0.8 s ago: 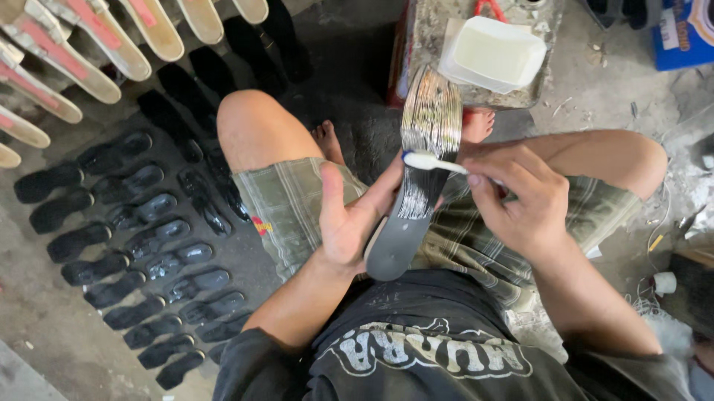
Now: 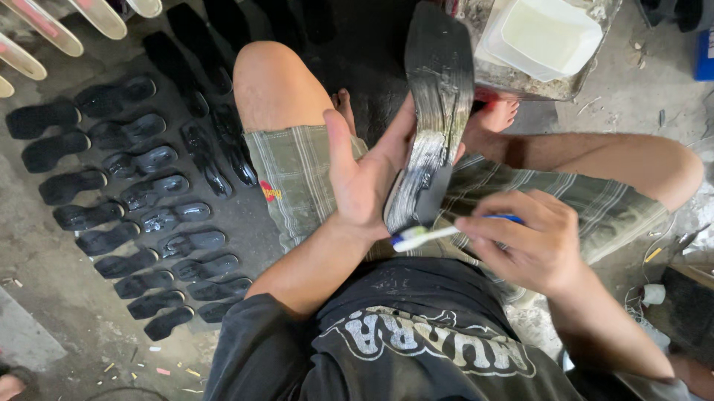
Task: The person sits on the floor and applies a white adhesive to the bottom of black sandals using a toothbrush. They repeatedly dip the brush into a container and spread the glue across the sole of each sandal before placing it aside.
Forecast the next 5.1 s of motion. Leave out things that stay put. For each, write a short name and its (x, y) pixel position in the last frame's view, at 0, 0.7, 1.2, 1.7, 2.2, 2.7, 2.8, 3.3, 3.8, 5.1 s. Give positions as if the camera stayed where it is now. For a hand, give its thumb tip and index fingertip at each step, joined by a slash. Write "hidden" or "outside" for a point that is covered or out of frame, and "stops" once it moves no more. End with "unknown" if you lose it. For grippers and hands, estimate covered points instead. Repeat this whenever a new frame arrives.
white and blue toothbrush: (455, 231) (464, 224) (695, 161) (698, 154) (700, 147) (644, 225) (599, 234) (557, 226) (590, 211) (567, 78)
black sandal sole: (433, 125) (422, 109) (377, 74) outside outside stops
stack of black soles: hidden hidden hidden hidden hidden (566, 205) (566, 205) (564, 216) (601, 203) outside
left hand: (321, 118)/(433, 96) (319, 96)/(428, 85) (362, 56)/(356, 81) outside (366, 52)/(362, 49) (343, 71)/(334, 51) (349, 84)/(338, 54) (372, 131)/(362, 104) (432, 161)/(428, 125) (412, 45)/(443, 15)
right hand: (476, 224)/(472, 221) (482, 222)/(482, 212) (687, 141)/(659, 148) (642, 163)/(648, 176) (680, 137)/(694, 140) (627, 213)/(619, 226) (575, 218)/(581, 236) (526, 219)/(543, 234) (552, 206)/(575, 222) (527, 111)/(562, 94)

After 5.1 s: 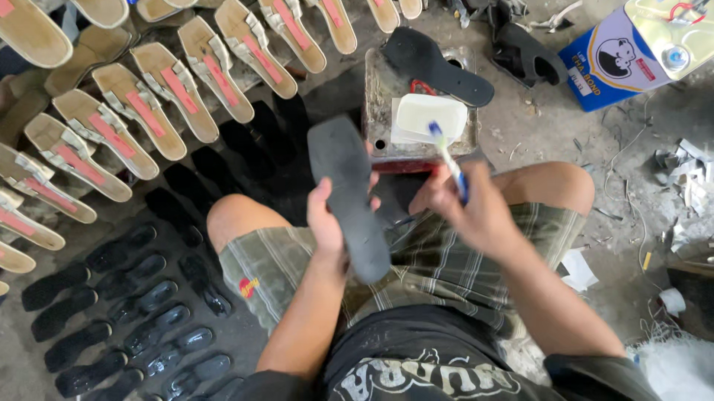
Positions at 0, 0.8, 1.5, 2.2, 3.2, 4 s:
white and blue toothbrush: (451, 163) (457, 117) (409, 203) (406, 241) (420, 205) (451, 118)
black sandal sole: (349, 197) (349, 264) (367, 263) (363, 263) (357, 267) (360, 236)
left hand: (322, 177)/(346, 146) (327, 229)/(356, 210) (294, 229)/(363, 188) (282, 236)/(363, 202) (275, 241)/(363, 218) (295, 240)/(359, 224)
right hand: (432, 193)/(454, 173) (465, 122)/(455, 117) (415, 218)/(413, 205) (420, 237)/(420, 232) (435, 212)/(433, 207) (468, 126)/(465, 123)

